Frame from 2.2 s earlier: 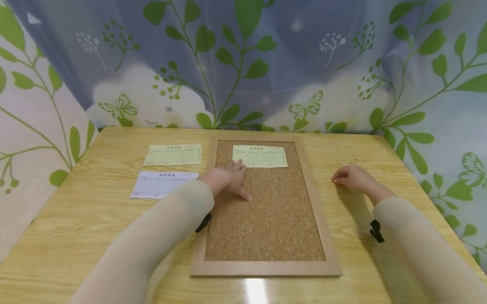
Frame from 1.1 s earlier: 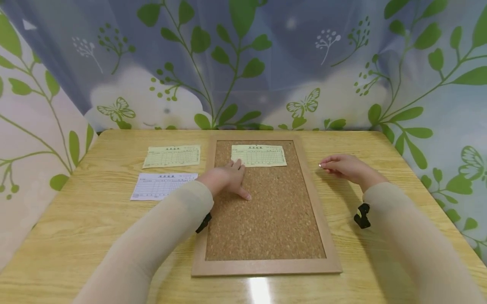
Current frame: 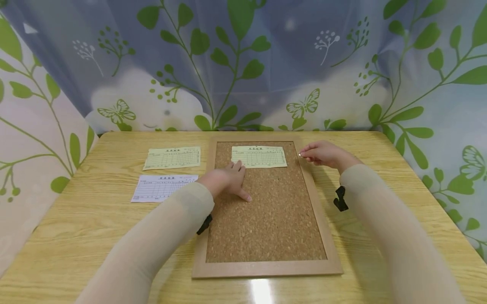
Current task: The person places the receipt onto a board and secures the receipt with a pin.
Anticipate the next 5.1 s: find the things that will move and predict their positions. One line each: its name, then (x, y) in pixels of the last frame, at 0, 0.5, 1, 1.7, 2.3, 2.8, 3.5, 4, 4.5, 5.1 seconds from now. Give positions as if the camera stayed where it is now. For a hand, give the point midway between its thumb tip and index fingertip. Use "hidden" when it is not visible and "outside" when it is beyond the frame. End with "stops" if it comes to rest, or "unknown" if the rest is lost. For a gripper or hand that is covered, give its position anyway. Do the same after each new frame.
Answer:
small metal thumbtack: (300, 155) (293, 151) (287, 146) (275, 143) (264, 144) (257, 147) stops
right hand: (298, 154) (291, 151) (285, 146) (274, 143) (262, 145) (257, 146) stops

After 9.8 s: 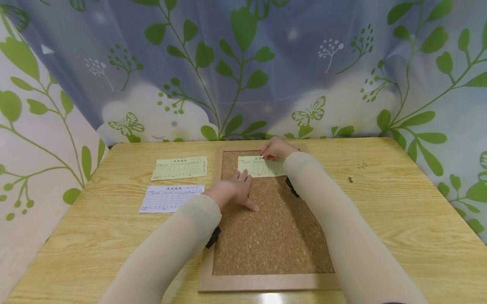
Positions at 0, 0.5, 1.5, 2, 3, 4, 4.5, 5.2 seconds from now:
right hand: (261, 154) (261, 155) (263, 155) (263, 156) (263, 154) (259, 165) (259, 164) unknown

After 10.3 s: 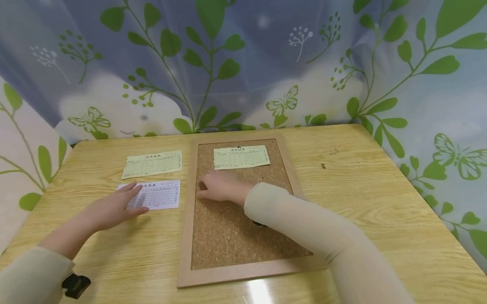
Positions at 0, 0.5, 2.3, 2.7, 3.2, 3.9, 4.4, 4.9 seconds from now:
white paper receipt: (147, 195) (147, 195) (137, 194) (142, 192) (153, 193) (163, 193) (168, 193) (175, 191)
left hand: (153, 196) (133, 194) (120, 195) (126, 196) (136, 197) (144, 197) (148, 196) (152, 193)
right hand: (202, 190) (195, 192) (186, 187) (183, 184) (191, 186) (201, 185) (204, 183) (210, 182)

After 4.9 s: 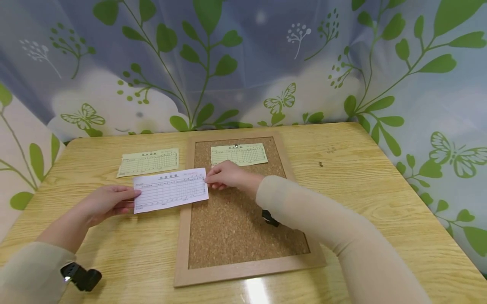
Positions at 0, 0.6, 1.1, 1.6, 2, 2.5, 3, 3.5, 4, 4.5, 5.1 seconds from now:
white paper receipt: (171, 190) (184, 184) (194, 182) (203, 180) (210, 181) (220, 178) (228, 178) (234, 178) (237, 181) (239, 181) (241, 181)
left hand: (148, 192) (158, 188) (167, 185) (177, 184) (184, 184) (194, 182) (201, 180) (206, 183) (209, 184) (223, 175) unknown
right hand: (207, 181) (219, 175) (228, 174) (236, 173) (242, 174) (252, 174) (259, 174) (263, 175) (267, 177) stops

